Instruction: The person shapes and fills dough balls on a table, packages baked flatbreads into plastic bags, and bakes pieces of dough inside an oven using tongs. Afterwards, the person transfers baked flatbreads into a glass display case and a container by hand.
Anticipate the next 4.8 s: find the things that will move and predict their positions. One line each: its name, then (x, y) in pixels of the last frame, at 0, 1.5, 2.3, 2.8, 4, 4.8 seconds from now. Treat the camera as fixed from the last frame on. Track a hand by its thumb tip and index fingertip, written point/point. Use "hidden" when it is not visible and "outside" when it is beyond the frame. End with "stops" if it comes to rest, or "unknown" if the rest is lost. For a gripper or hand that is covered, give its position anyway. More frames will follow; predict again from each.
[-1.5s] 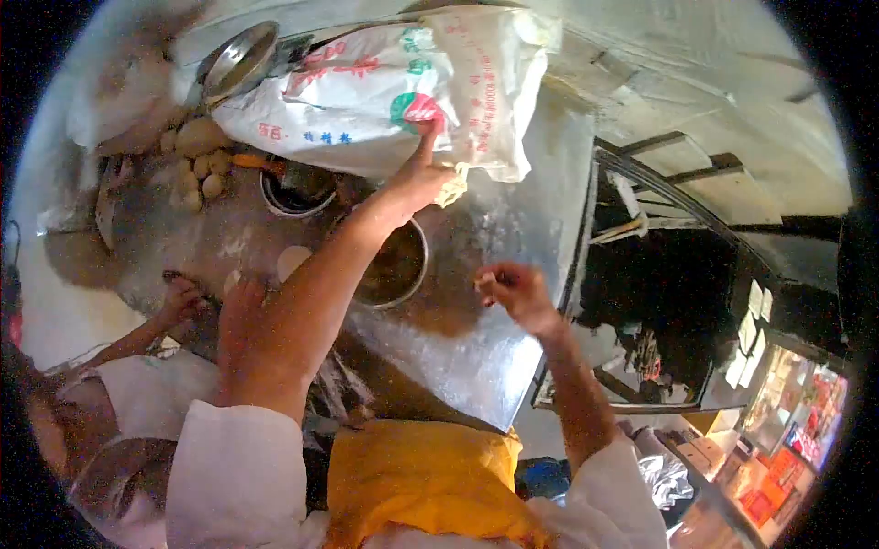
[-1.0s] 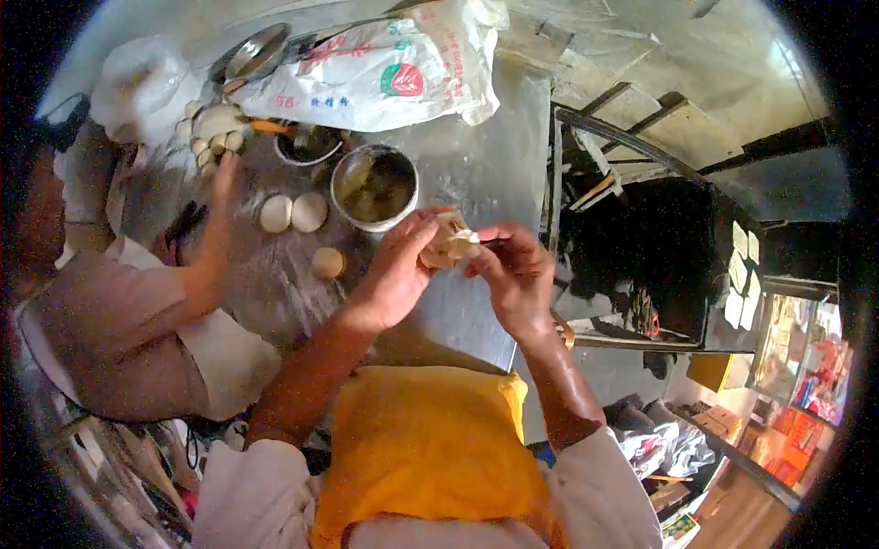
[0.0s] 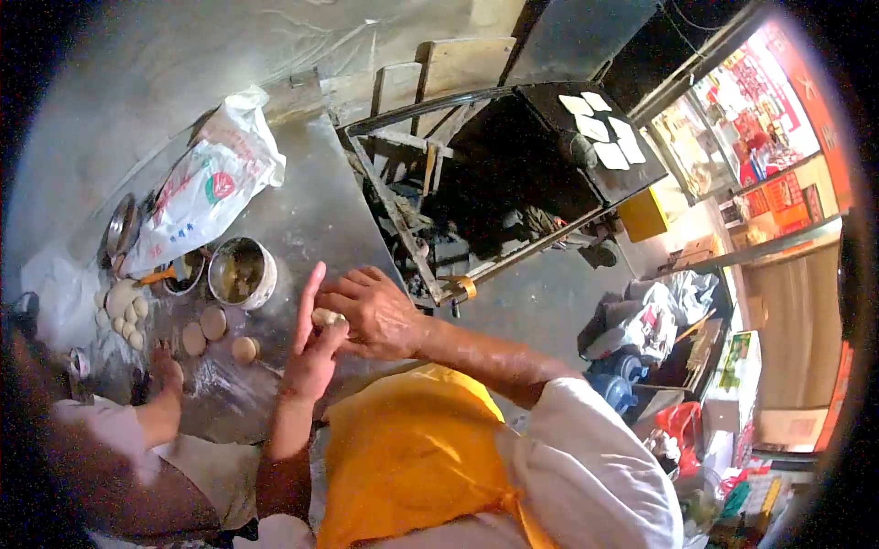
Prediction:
filled dough ball: (327, 320) (396, 264) (362, 288) (325, 334) (312, 308) (320, 355)
left hand: (337, 329)/(325, 269) (361, 282)/(378, 264) (364, 309)/(351, 276) (327, 344)/(321, 325) (314, 321)/(302, 298) (371, 352)/(359, 325)
right hand: (337, 345)/(323, 309) (376, 264)/(371, 263) (367, 280)/(351, 298) (423, 315)/(427, 307) (467, 378)/(470, 373) (543, 390)/(542, 382)

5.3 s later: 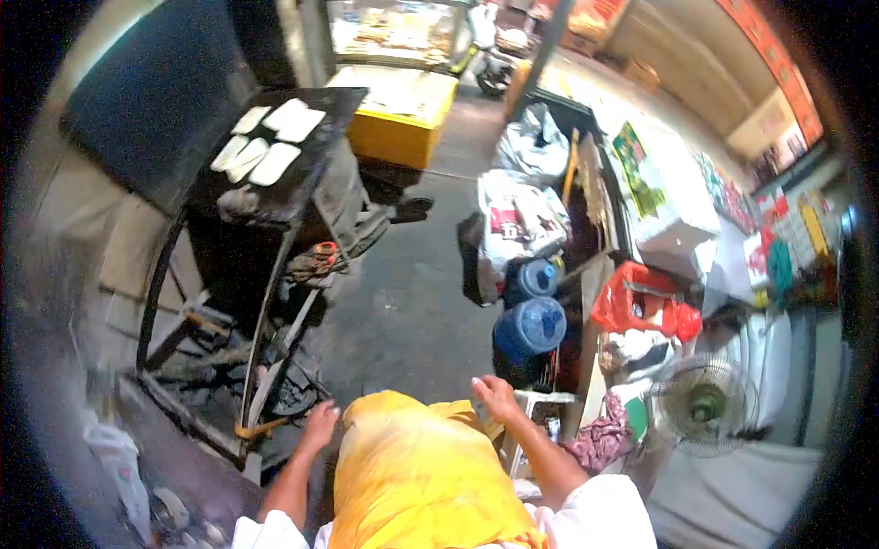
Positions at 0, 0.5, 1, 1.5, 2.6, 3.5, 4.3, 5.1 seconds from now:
clear plastic bag: hidden hidden hidden (725, 199) (707, 157) (581, 171) (448, 131) (449, 122)
left hand: (335, 412)/(332, 407) (362, 320)/(360, 328) (584, 185)/(588, 176) (678, 215)/(689, 199) (682, 153)/(669, 150) (552, 117)/(558, 132) (435, 119)/(447, 120) (469, 129)/(464, 102)
right hand: (474, 382)/(478, 390) (531, 321)/(533, 323) (659, 257)/(655, 260) (697, 275)/(700, 280) (685, 163)/(685, 161) (649, 240)/(648, 230) (501, 131)/(489, 134) (470, 92)/(464, 96)

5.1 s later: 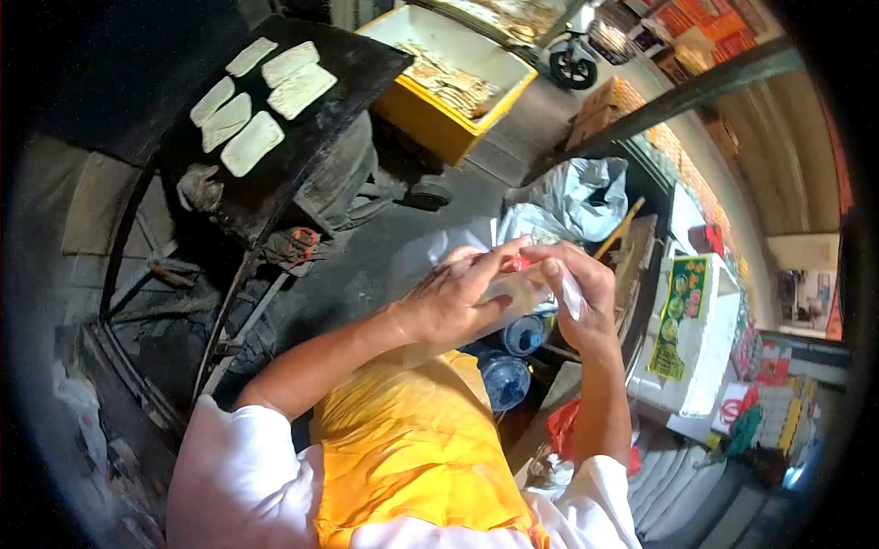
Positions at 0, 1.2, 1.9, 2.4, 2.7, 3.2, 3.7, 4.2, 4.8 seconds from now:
clear plastic bag: (481, 281) (544, 194) (509, 73) (481, 47) (464, 81) (501, 67) (495, 76) stops
left hand: (507, 305)/(525, 247) (563, 171)/(572, 126) (517, 39)/(518, 47) (468, 51)/(464, 56) (456, 79)/(450, 82) (486, 70)/(483, 73) (482, 82)/(476, 82) stops
right hand: (543, 264)/(529, 254) (576, 154)/(573, 153) (524, 45)/(519, 49) (509, 21)/(513, 26) (478, 1)/(476, 2) outside outside outside outside

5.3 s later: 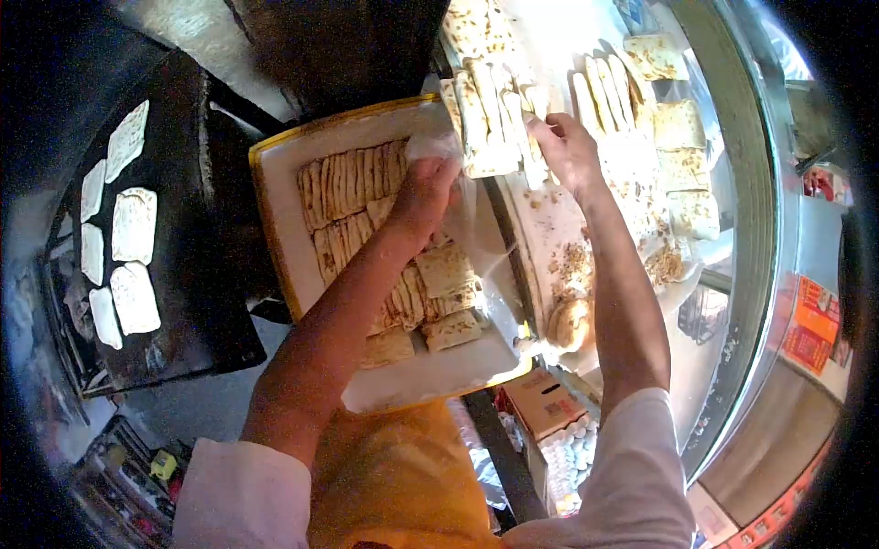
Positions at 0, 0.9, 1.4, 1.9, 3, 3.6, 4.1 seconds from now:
clear plastic bag: (460, 206) (416, 367) (378, 404) outside hidden hidden hidden
stack of baked flatbreads: (497, 121) (543, 132) (593, 453) outside (776, 501) (789, 447) (759, 498)
left hand: (455, 157)/(464, 165) (387, 353)/(389, 348) (330, 402)/(351, 355) outside unknown
right hand: (527, 123)/(551, 116) (550, 152)/(588, 126) (601, 520)/(603, 492) outside unknown

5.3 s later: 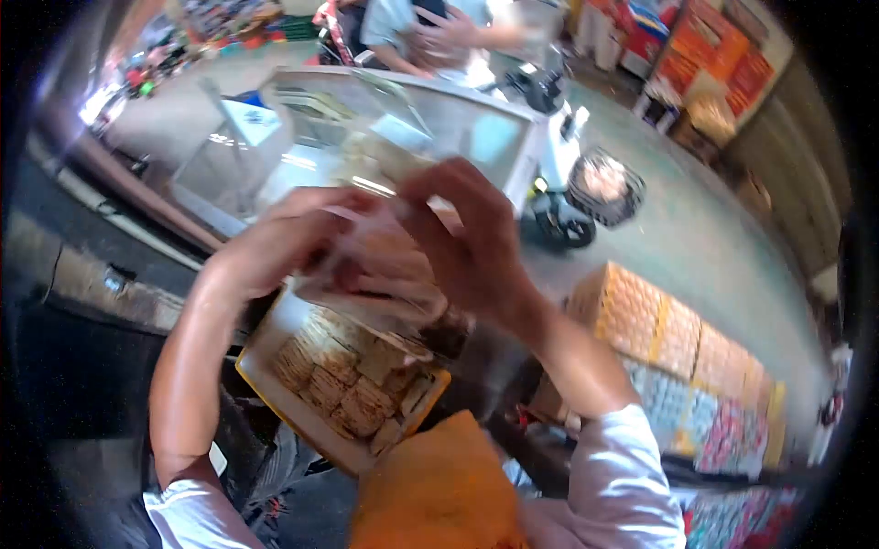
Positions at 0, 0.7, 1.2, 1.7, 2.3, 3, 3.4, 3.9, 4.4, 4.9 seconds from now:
clear plastic bag: (378, 268) (359, 255) (369, 278) (363, 251) (351, 252) (358, 259) (358, 263) (360, 265) (348, 261) (334, 257)
stack of baked flatbreads: (378, 281) (377, 290) (376, 297) (361, 271) (352, 260) (358, 268) (364, 277) (364, 278) (348, 265) (332, 262)
left hand: (350, 215)/(375, 200) (363, 264)/(367, 229) (366, 265)/(376, 231) (381, 228)/(379, 226) (381, 252)/(365, 237) (394, 249)/(390, 216) (387, 246)/(362, 218) (366, 247)/(367, 220) (342, 264)/(339, 253) (296, 258)/(281, 230)
right hand: (404, 216)/(400, 206) (379, 241)/(373, 211) (400, 212)/(405, 207) (406, 227)/(407, 218) (408, 233)/(404, 233) (394, 252)/(385, 211) (394, 217)/(379, 205) (389, 217)/(379, 207) (393, 215)/(385, 209) (384, 220)/(386, 214)

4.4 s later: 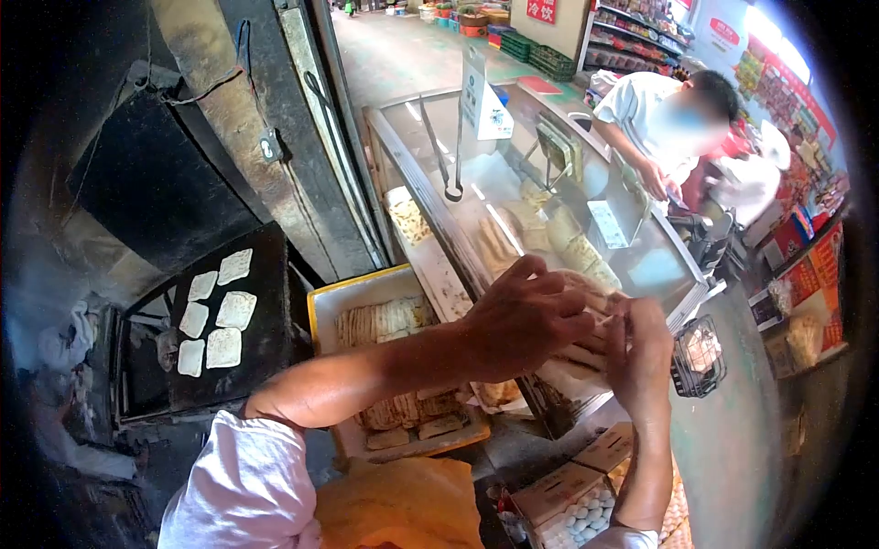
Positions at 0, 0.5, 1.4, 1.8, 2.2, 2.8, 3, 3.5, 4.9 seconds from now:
clear plastic bag: (580, 334) (572, 321) (701, 313) (684, 255) (674, 249) (662, 270) stops
stack of baked flatbreads: (577, 336) (567, 324) (692, 315) (679, 256) (671, 251) (662, 270) stops
flat rectangular dough piece: (224, 347) (224, 347) (224, 347) (224, 347) (224, 347) (223, 347) (224, 360) (199, 374) (218, 356)
left hand: (574, 332)/(579, 324) (538, 299)/(529, 262) (546, 308)/(555, 268) (543, 307)/(553, 271) (514, 349)/(517, 308) (234, 365)/(221, 341) (236, 390)/(225, 359) (175, 372)/(187, 366) (194, 296)/(197, 282)
right hand: (621, 319)/(622, 312) (619, 321)/(623, 318) (748, 279)/(746, 278) (712, 242)/(716, 248) (691, 258)/(699, 243) (483, 514)/(493, 511) (374, 526)/(386, 526) (348, 527)/(356, 530) (235, 494)/(241, 502)

